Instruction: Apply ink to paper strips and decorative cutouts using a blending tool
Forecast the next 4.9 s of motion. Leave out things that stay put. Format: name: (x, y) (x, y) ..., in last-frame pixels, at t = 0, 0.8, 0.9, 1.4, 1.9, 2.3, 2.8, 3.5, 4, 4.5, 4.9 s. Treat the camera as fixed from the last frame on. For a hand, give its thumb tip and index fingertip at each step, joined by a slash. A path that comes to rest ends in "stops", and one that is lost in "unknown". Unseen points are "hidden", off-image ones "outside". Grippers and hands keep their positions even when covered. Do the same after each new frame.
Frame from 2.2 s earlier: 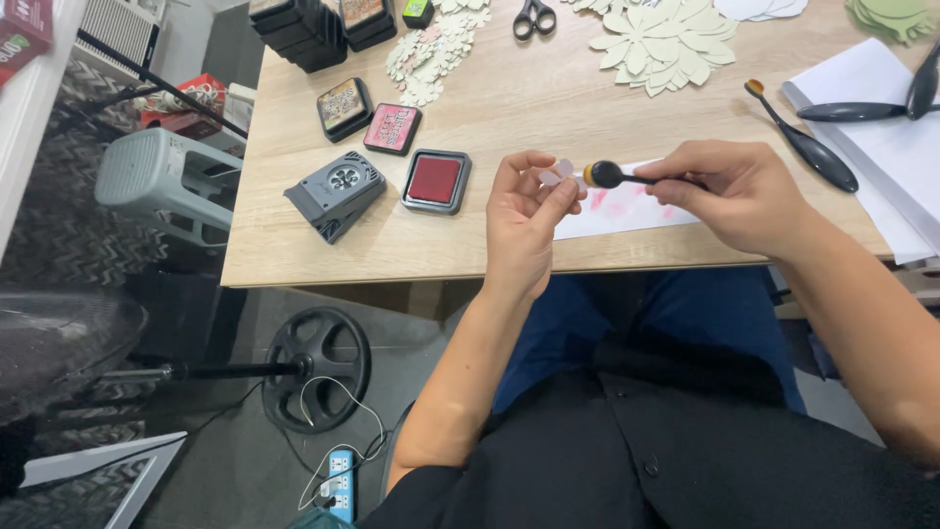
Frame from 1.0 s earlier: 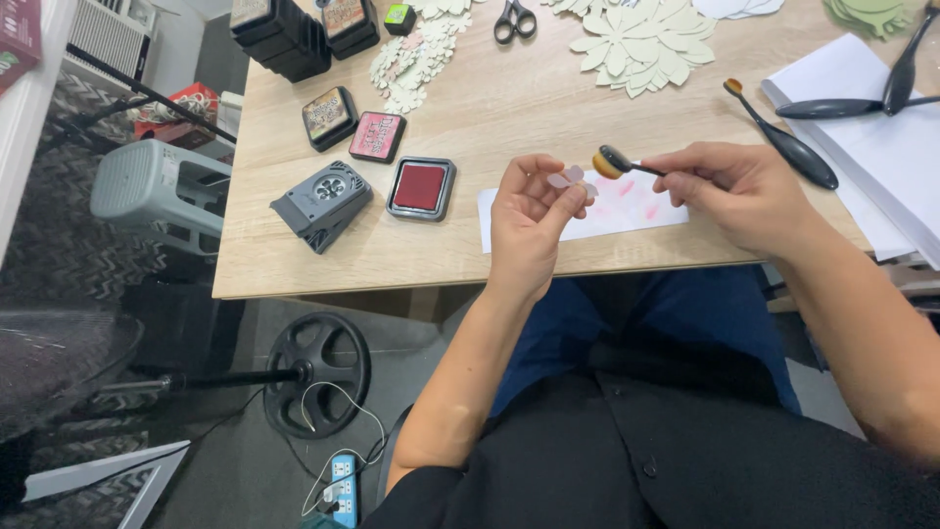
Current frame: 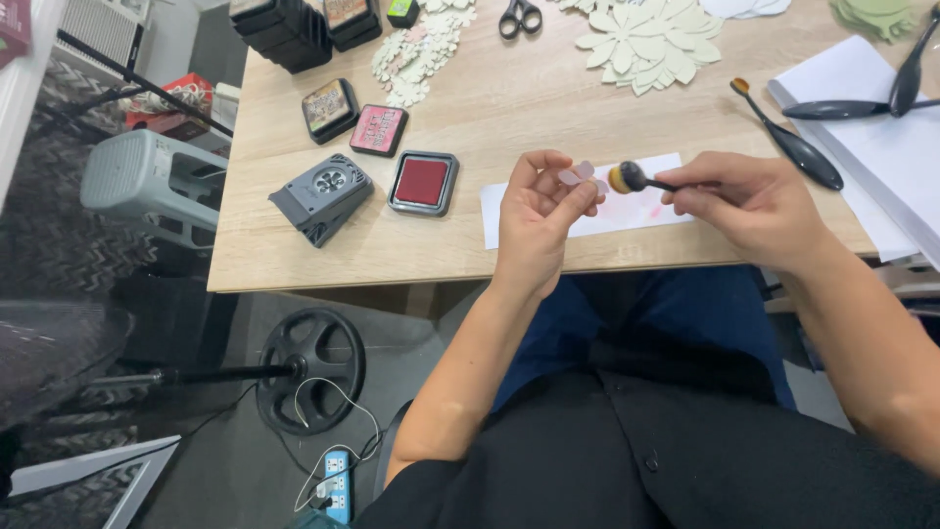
black oval blending brush: (668, 187) (479, 158) (486, 152) (620, 181) (635, 168) (631, 163) (470, 140) (533, 141) (632, 156) (642, 171) (637, 175)
small pink paper flower: (583, 178) (418, 203) (415, 200) (530, 176) (547, 177) (547, 180) (421, 203) (434, 194) (537, 168) (546, 168) (548, 169)
left hand: (592, 185)/(566, 166) (425, 203)/(397, 199) (423, 200)/(394, 195) (539, 185)/(513, 165) (557, 189)/(532, 167) (555, 190)/(530, 166) (428, 206)/(405, 200) (440, 199)/(416, 192) (545, 175)/(510, 160) (557, 175)/(527, 160) (560, 175)/(529, 162)
right hand: (674, 202)/(658, 179) (487, 157)/(474, 155) (493, 153)/(479, 148) (622, 190)/(614, 176) (637, 177)/(628, 162) (633, 172)/(625, 156) (485, 135)/(463, 141) (544, 140)/(523, 146) (645, 161)/(626, 145) (654, 181)/(631, 160) (650, 181)/(630, 166)

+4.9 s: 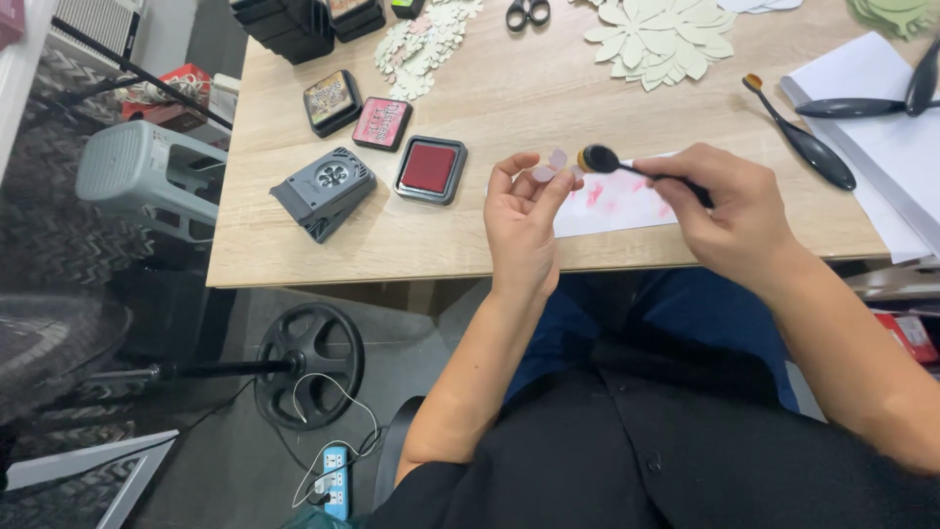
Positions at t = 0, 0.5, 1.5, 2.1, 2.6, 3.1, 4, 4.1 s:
black oval blending brush: (646, 175) (647, 181) (654, 169) (665, 182) (674, 195) (706, 153) (668, 167) (674, 167)
small pink paper flower: (555, 168) (557, 170) (564, 176) (577, 180) (583, 181) (589, 185) (588, 194) (592, 199)
left hand: (567, 174)/(536, 160) (569, 176)/(541, 164) (577, 184)/(547, 166) (585, 188)/(559, 169) (589, 193)/(572, 175) (596, 194)/(588, 173) (601, 194)/(602, 199) (602, 198)/(605, 195)
right hand: (660, 181)/(639, 166) (660, 187)/(640, 169) (675, 179)/(646, 160) (684, 189)/(661, 173) (685, 197)/(670, 188) (716, 162)/(703, 142) (676, 173)/(657, 164) (685, 170)/(666, 159)

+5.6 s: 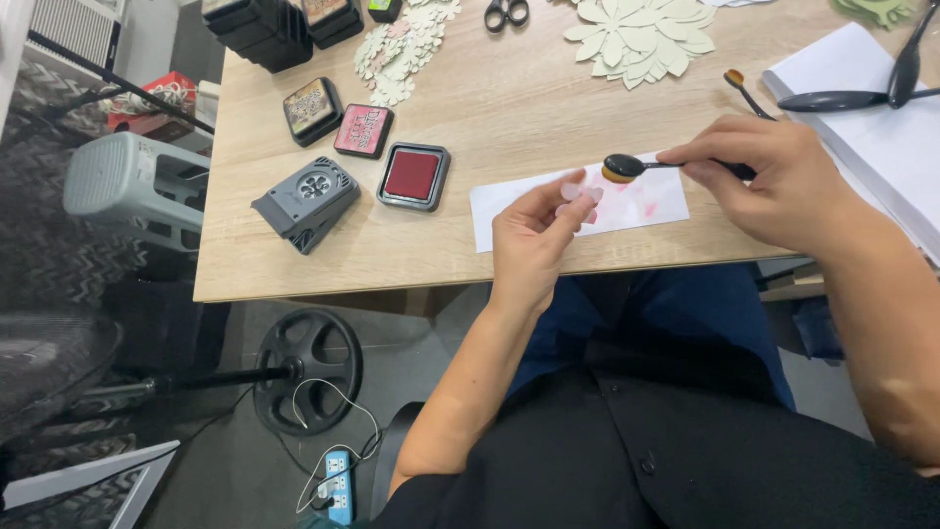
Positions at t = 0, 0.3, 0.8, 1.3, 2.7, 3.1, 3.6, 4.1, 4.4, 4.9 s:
black oval blending brush: (673, 165) (664, 169) (666, 167) (681, 157) (514, 129) (465, 139) (616, 163) (632, 148) (621, 188) (641, 179)
small pink paper flower: (580, 194) (580, 199) (583, 202) (589, 201) (574, 217) (528, 225) (528, 219) (540, 213) (570, 217) (588, 225)
left hand: (595, 197)/(590, 177) (594, 199)/(551, 155) (599, 202)/(552, 148) (597, 208)/(574, 187) (570, 216)/(574, 247) (527, 218)/(522, 221) (524, 212)/(532, 224) (539, 213)/(541, 212) (568, 217)/(575, 234) (592, 222)/(593, 244)
right hand: (689, 167)/(662, 158) (679, 170)/(655, 165) (689, 167)/(657, 161) (699, 159)/(670, 150) (534, 126)/(502, 128) (487, 134)/(460, 142) (626, 162)/(611, 164) (641, 149)/(622, 146) (628, 188)/(608, 181) (648, 179)/(630, 171)

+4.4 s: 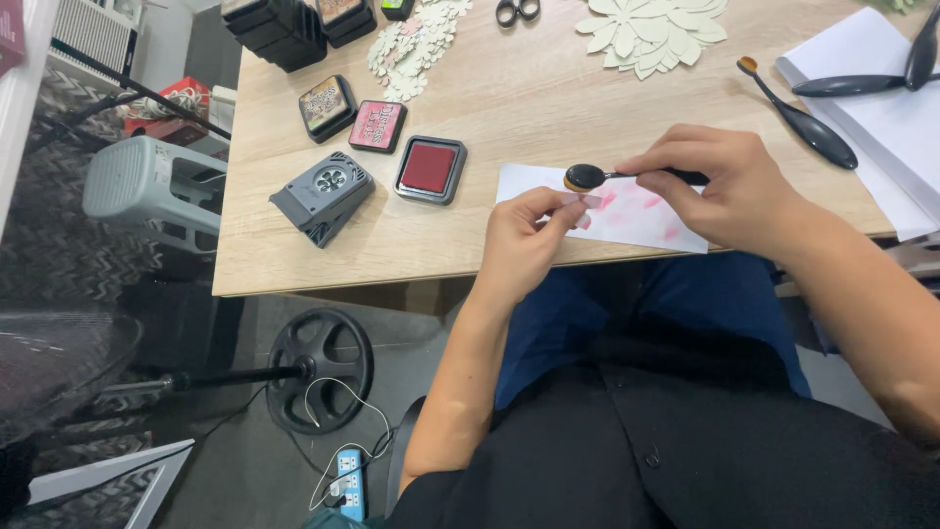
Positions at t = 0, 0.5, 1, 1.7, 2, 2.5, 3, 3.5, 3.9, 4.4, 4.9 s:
black oval blending brush: (632, 175) (652, 165) (662, 175) (673, 143) (649, 199) (674, 160) (687, 148) (653, 153) (468, 115) (488, 90) (598, 75)
small pink paper flower: (582, 206) (600, 212) (605, 212) (616, 213) (607, 200) (595, 174) (610, 189) (590, 188) (573, 211) (541, 181) (538, 124)
left hand: (580, 206)/(587, 222) (604, 209)/(605, 231) (612, 209)/(622, 210) (613, 211)/(620, 230) (619, 201)/(625, 203) (605, 179)/(610, 177) (620, 194)/(619, 197) (602, 196)/(599, 198) (573, 216)/(572, 213) (545, 182)/(546, 185) (545, 126)/(546, 132)
right hand: (639, 175)/(619, 168) (659, 165)/(641, 158) (669, 175)/(653, 169) (681, 150)/(660, 135) (614, 198)/(625, 190) (638, 176)/(650, 129) (705, 127)/(721, 142) (661, 150)/(671, 152) (494, 112)/(454, 120) (505, 88)/(479, 85) (593, 82)/(592, 79)

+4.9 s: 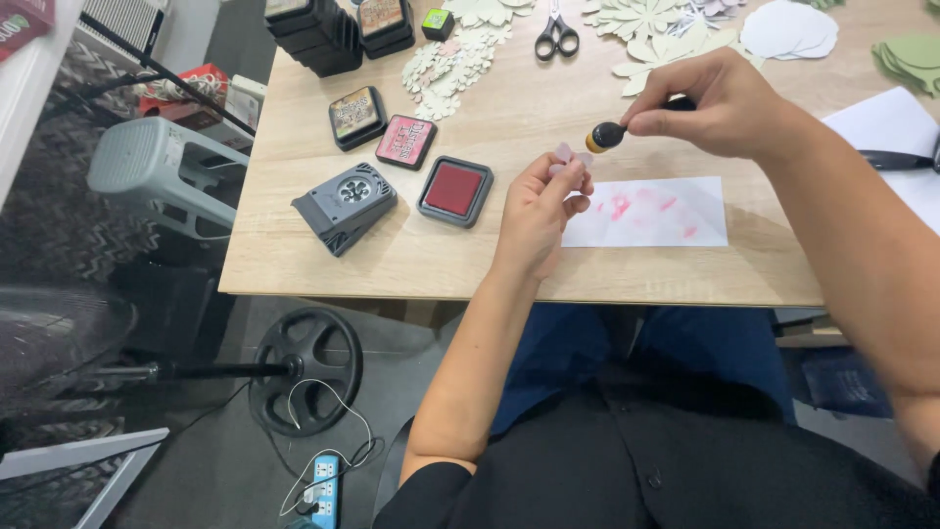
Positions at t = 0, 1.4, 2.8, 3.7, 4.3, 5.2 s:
black oval blending brush: (636, 121) (629, 168) (625, 132) (647, 134) (630, 160) (645, 142)
small pink paper flower: (571, 160) (545, 181) (550, 179) (559, 173) (572, 174) (583, 178)
left hand: (579, 163)/(579, 169) (552, 183)/(557, 179) (559, 180)/(559, 186) (567, 176)/(565, 179) (580, 178)/(576, 189) (595, 183)/(588, 183)
right hand: (631, 127)/(629, 123) (627, 182)/(616, 184) (622, 145)/(613, 131) (643, 144)/(635, 133) (632, 166)/(623, 158) (644, 149)/(632, 143)

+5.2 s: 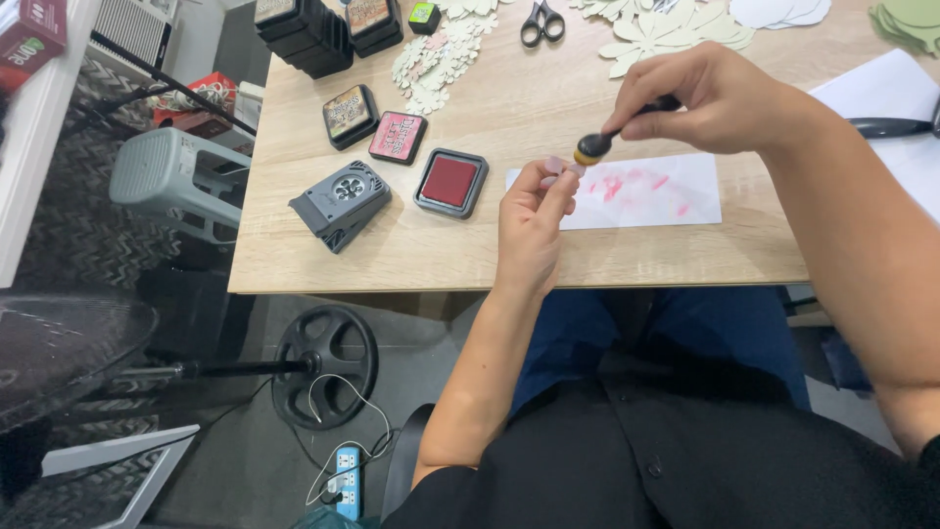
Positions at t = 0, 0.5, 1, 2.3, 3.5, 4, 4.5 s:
small pink paper flower: (564, 168) (564, 170) (568, 173) (588, 179) (580, 180) (574, 185) (573, 191)
left hand: (576, 172)/(570, 172) (575, 170)/(575, 171) (574, 173)/(564, 178) (580, 176)/(580, 184) (575, 177)/(578, 178) (571, 182)/(567, 186) (578, 183)/(579, 192)
right hand: (622, 135)/(609, 130) (620, 142)/(606, 139) (628, 149)/(615, 144) (636, 141)/(620, 134) (637, 139)/(629, 130) (633, 138)/(618, 130) (624, 134)/(610, 132)

